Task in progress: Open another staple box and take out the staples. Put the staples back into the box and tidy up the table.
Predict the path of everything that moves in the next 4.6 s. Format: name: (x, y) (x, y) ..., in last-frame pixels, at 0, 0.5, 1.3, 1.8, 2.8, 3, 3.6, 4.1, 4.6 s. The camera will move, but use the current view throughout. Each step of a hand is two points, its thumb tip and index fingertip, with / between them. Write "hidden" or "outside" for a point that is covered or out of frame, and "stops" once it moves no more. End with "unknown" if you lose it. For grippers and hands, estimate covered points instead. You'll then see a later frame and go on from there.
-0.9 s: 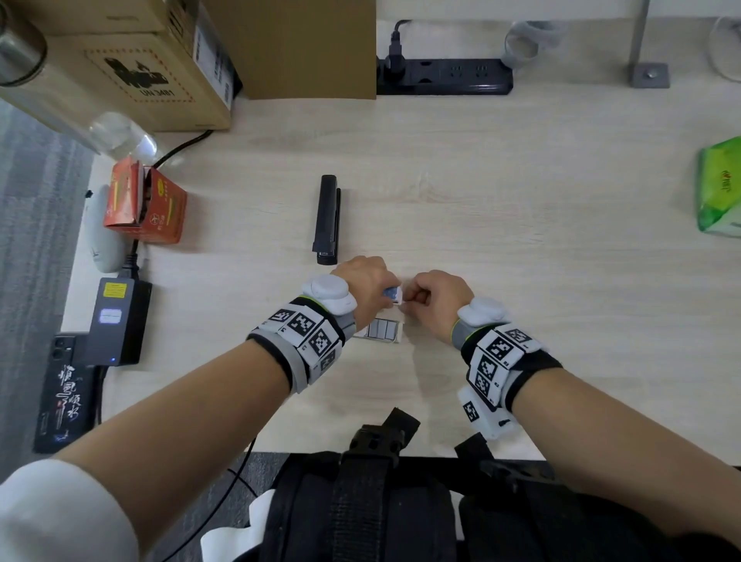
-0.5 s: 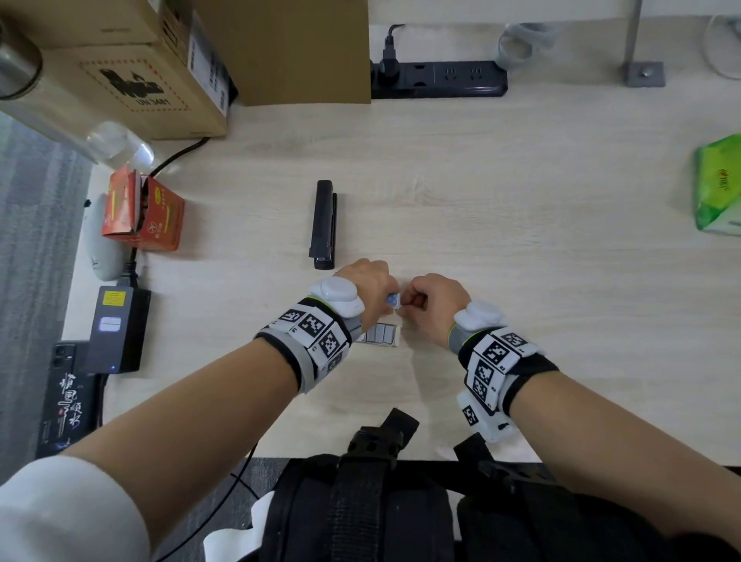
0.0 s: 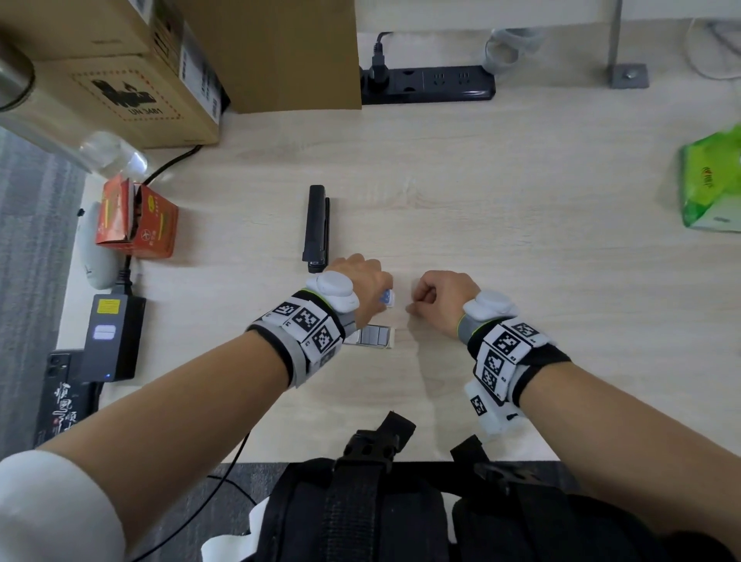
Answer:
small blue patterned stapler: (387, 298) (387, 277) (388, 245) (384, 240) stops
small white and green staple box: (369, 336) (369, 336) (369, 336) (369, 336) (368, 326) (375, 327) (379, 329) (385, 328) (380, 322)
left hand: (386, 301)/(383, 294) (371, 307)/(376, 310) (369, 235)/(393, 242) (373, 250)/(393, 235) (356, 336)/(356, 316) (369, 337)/(369, 317) (372, 337)/(371, 317) (372, 338)/(372, 317) (369, 332)/(370, 311)
right hand: (411, 306)/(416, 300) (411, 307)/(416, 302) (412, 307)/(418, 303) (411, 307)/(418, 303) (410, 306)/(408, 320) (406, 306)/(403, 305) (403, 308)/(410, 297) (425, 299)/(414, 308) (416, 285)/(410, 282)

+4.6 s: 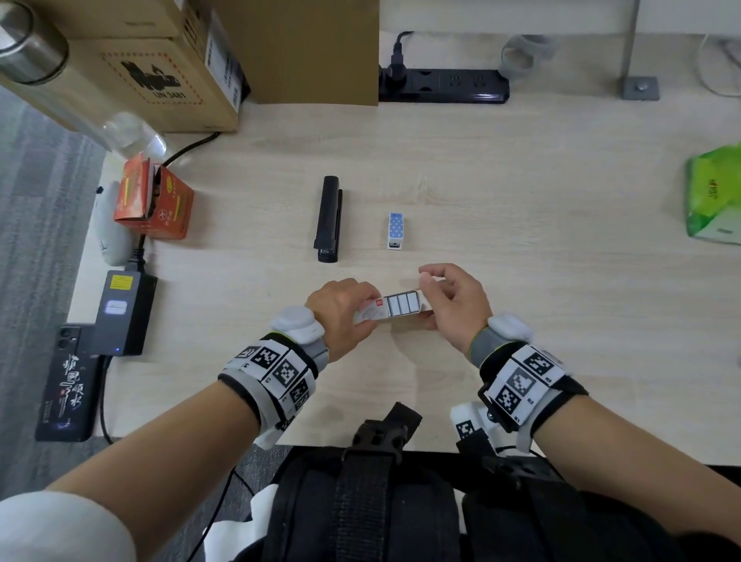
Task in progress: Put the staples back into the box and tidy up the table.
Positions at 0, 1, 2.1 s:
small white and green staple box: (391, 306) (392, 315) (481, 254)
left hand: (376, 321)/(378, 301) (402, 329)/(409, 305) (351, 328)/(347, 281)
right hand: (425, 277)/(419, 274) (390, 321)/(400, 313) (488, 261)/(492, 267)

